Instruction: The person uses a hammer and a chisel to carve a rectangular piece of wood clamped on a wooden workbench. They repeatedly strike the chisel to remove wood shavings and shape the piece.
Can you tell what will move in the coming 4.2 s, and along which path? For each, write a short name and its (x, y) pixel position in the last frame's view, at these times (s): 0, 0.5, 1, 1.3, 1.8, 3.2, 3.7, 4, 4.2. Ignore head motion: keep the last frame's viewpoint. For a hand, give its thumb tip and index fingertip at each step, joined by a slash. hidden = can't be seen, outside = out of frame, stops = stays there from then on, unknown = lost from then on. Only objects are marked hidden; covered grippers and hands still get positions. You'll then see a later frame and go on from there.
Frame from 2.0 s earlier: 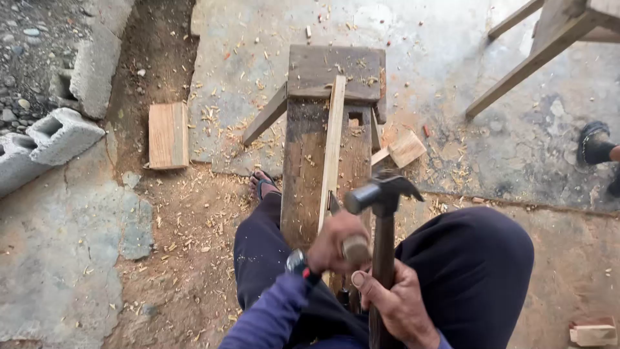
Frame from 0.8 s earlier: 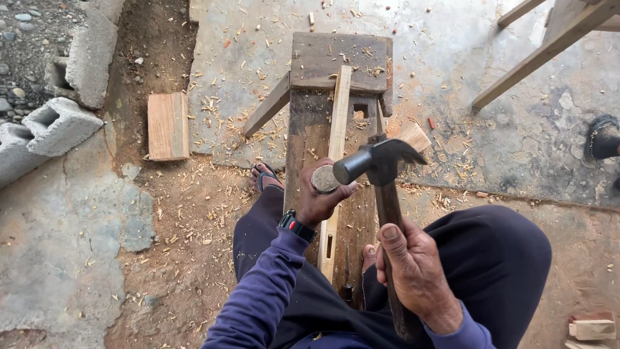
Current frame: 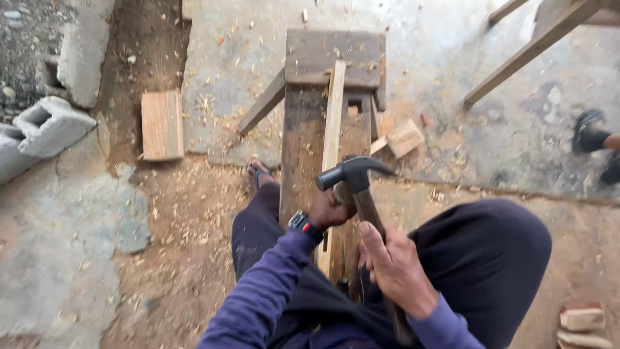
claw hammer with dark wooden handle: (371, 221) (370, 237) (392, 244) (388, 247) (387, 245) (388, 211) (457, 145) (484, 104) (498, 92)
wide chisel with thick wooden handle: (339, 197) (322, 164) (326, 185) (326, 185) (329, 189) (339, 188) (372, 268) (360, 201) (356, 203)
left hand: (365, 203)/(363, 182) (341, 152)/(333, 154) (348, 182)/(339, 180) (347, 183)/(338, 181) (351, 188)/(341, 186) (362, 187)/(355, 184) (388, 301)/(388, 289) (366, 247)/(364, 243) (356, 241)/(352, 240)
right hand: (365, 230)/(367, 248) (372, 242)/(361, 263) (394, 260)/(379, 273) (388, 263)/(366, 265) (386, 261)/(365, 266) (382, 221)/(376, 225) (479, 143)/(433, 176) (504, 109)/(448, 141) (519, 103)/(453, 134)

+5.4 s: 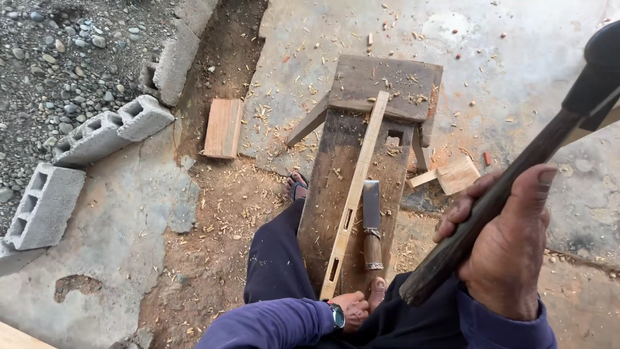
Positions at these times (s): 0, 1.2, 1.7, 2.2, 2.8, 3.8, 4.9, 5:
claw hammer with dark wooden handle: (523, 165) (499, 166) (472, 159) (481, 170) (453, 227) (424, 195) (430, 217) (434, 215)
narrow chisel with glossy brown handle: hidden (356, 275) (318, 170) (343, 155) (357, 163) (375, 173) (360, 199) (354, 195)
left hand: (355, 324)/(354, 320) (362, 294)/(363, 283) (338, 156)/(331, 160) (363, 148)/(360, 150) (387, 160)/(374, 167) (402, 171)/(388, 176) (385, 218)/(372, 213) (377, 204)/(366, 212)
right hand: (555, 175)/(480, 191) (523, 175)/(466, 192) (491, 167)/(439, 188) (422, 192)/(436, 194) (427, 233)/(424, 240) (408, 189)/(412, 210) (425, 200)/(421, 231) (435, 202)/(424, 229)

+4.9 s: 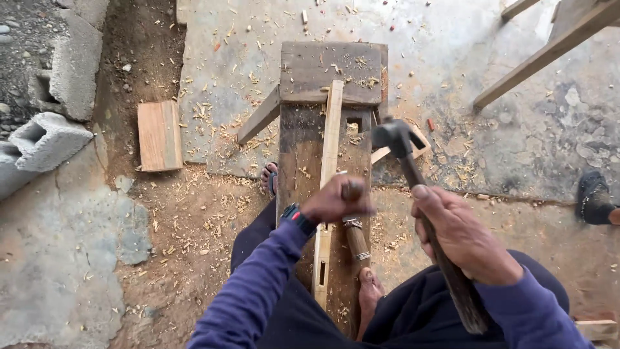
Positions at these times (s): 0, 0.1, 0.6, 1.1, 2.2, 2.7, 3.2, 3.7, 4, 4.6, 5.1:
claw hammer with dark wooden handle: (424, 204) (431, 203) (441, 223) (508, 296) (430, 263) (473, 305) (422, 294) (418, 289) (484, 183) (442, 139) (401, 149)
narrow chisel with glossy brown handle: (347, 196) (345, 197) (341, 196) (390, 246) (376, 219) (349, 213) (353, 173) (357, 173) (368, 171) (366, 155) (359, 152)
left hand: (376, 210)/(360, 206) (371, 202)/(358, 210) (373, 193)/(351, 200) (421, 253)/(411, 247) (403, 220)/(383, 219) (384, 215)/(363, 218) (387, 167)/(366, 176) (391, 169)/(368, 176) (399, 165)/(387, 163) (391, 152)/(384, 149) (381, 153)/(365, 158)
right hand: (418, 188)/(417, 219) (432, 191)/(421, 218) (409, 231)/(420, 233) (458, 294)/(466, 296) (437, 262)/(422, 284) (483, 323)/(443, 326) (387, 333)/(403, 335) (387, 329)/(401, 333) (452, 210)/(463, 203) (426, 160)/(428, 151) (412, 172)/(415, 166)

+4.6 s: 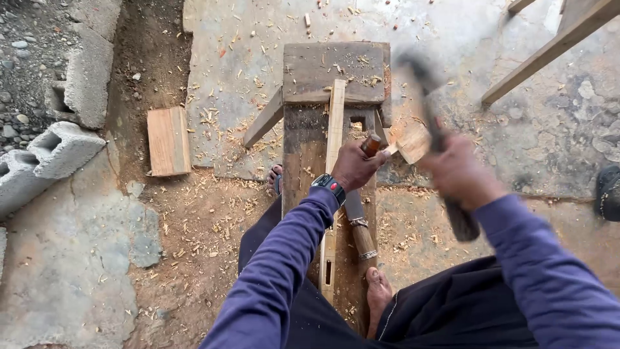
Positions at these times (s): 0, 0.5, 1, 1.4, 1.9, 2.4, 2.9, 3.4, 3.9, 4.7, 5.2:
claw hammer with dark wooden handle: (438, 141) (398, 151) (411, 172) (438, 151) (422, 147) (377, 148) (398, 100) (393, 189) (423, 177) (469, 45) (411, 177)
narrow chisel with glossy brown handle: (363, 157) (356, 154) (355, 195) (325, 163) (327, 163) (329, 161) (330, 155) (328, 160) (337, 169) (339, 160) (332, 170)
left hand: (388, 154)/(381, 152) (378, 156)/(363, 160) (385, 201)/(363, 202) (350, 150)/(337, 166) (352, 149)/(342, 161) (351, 148)/(344, 153) (350, 148)/(344, 159) (350, 157)/(345, 161) (365, 163)/(350, 171) (359, 154)/(348, 167) (353, 160)/(342, 173)
right hand: (423, 162)/(424, 153) (409, 174)/(412, 168) (412, 202)/(421, 189) (419, 192)/(429, 179) (408, 186)/(417, 173) (388, 175)/(394, 165) (395, 131)/(406, 125) (391, 222)/(402, 212) (408, 204)/(420, 199) (446, 72)/(454, 69) (391, 209)/(411, 204)

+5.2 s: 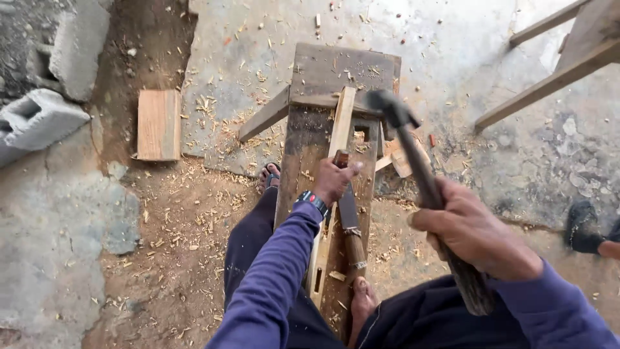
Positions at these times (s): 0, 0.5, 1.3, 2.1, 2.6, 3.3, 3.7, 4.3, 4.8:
claw hammer with dark wooden handle: (428, 189) (462, 177) (458, 165) (468, 163) (407, 210) (455, 182) (402, 182) (421, 155) (464, 126)
narrow chisel with glossy brown handle: (338, 169) (321, 218) (346, 176) (354, 172) (348, 183) (358, 171) (355, 168) (350, 169) (347, 168)
left hand: (360, 162)/(348, 173) (349, 213)/(333, 221) (375, 172)/(355, 179) (380, 167)/(366, 172) (375, 184)/(362, 186) (384, 166)/(367, 174) (377, 167)/(368, 172) (372, 167)/(358, 177) (368, 166)/(353, 175)
right hand: (405, 220)/(425, 216) (429, 215)/(440, 203) (425, 209)/(433, 197) (449, 196)/(461, 185) (405, 245)/(408, 228) (434, 217)/(441, 203) (408, 211)/(414, 197) (423, 179)/(430, 172) (450, 154)/(457, 148)

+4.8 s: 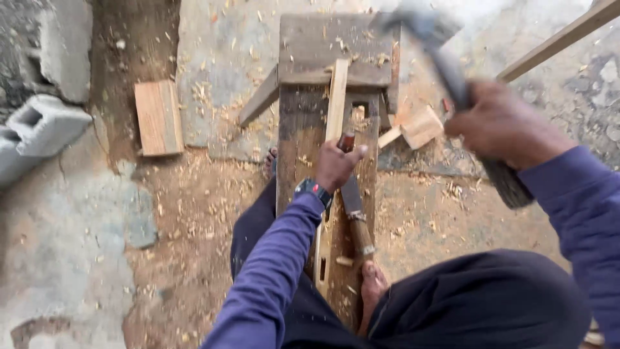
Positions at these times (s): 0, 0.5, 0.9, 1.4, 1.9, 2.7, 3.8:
claw hammer with dark wooden handle: (460, 97) (418, 198) (463, 133) (422, 129) (402, 134) (396, 138) (377, 261)
narrow chisel with glossy brown handle: (342, 153) (343, 183) (333, 186) (312, 187) (316, 204) (323, 199) (327, 223)
left hand: (364, 149)/(350, 160) (366, 180)/(352, 183) (384, 183)/(347, 173) (333, 188)/(313, 187) (339, 216)/(322, 204) (353, 196)/(338, 199) (352, 216)/(345, 213)
right hand: (446, 130)/(454, 122) (406, 228)/(419, 217) (417, 181)/(429, 163) (383, 185)/(394, 168) (371, 183)/(382, 170) (364, 190)/(377, 177) (359, 287)/(376, 285)

